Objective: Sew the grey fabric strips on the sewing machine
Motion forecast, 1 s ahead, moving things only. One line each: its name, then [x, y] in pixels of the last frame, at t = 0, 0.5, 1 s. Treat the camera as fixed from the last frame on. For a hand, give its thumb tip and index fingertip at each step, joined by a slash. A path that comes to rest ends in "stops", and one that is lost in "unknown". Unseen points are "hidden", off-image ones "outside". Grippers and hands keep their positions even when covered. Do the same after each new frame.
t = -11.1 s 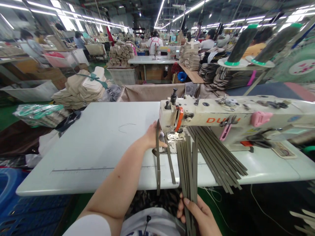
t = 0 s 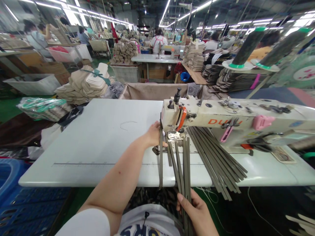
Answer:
left hand: [164, 145]/[168, 130] [163, 144]/[167, 128] [163, 135]/[163, 126]
right hand: [179, 191]/[178, 200] [180, 192]/[178, 194] [179, 191]/[177, 191]

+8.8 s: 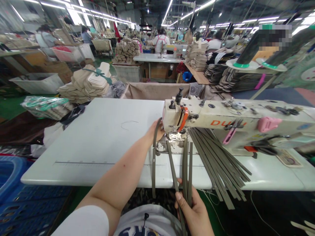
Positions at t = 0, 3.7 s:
fanned pile of grey fabric strips: [219, 164] [212, 145]
left hand: [165, 129]/[170, 125] [166, 141]/[168, 128]

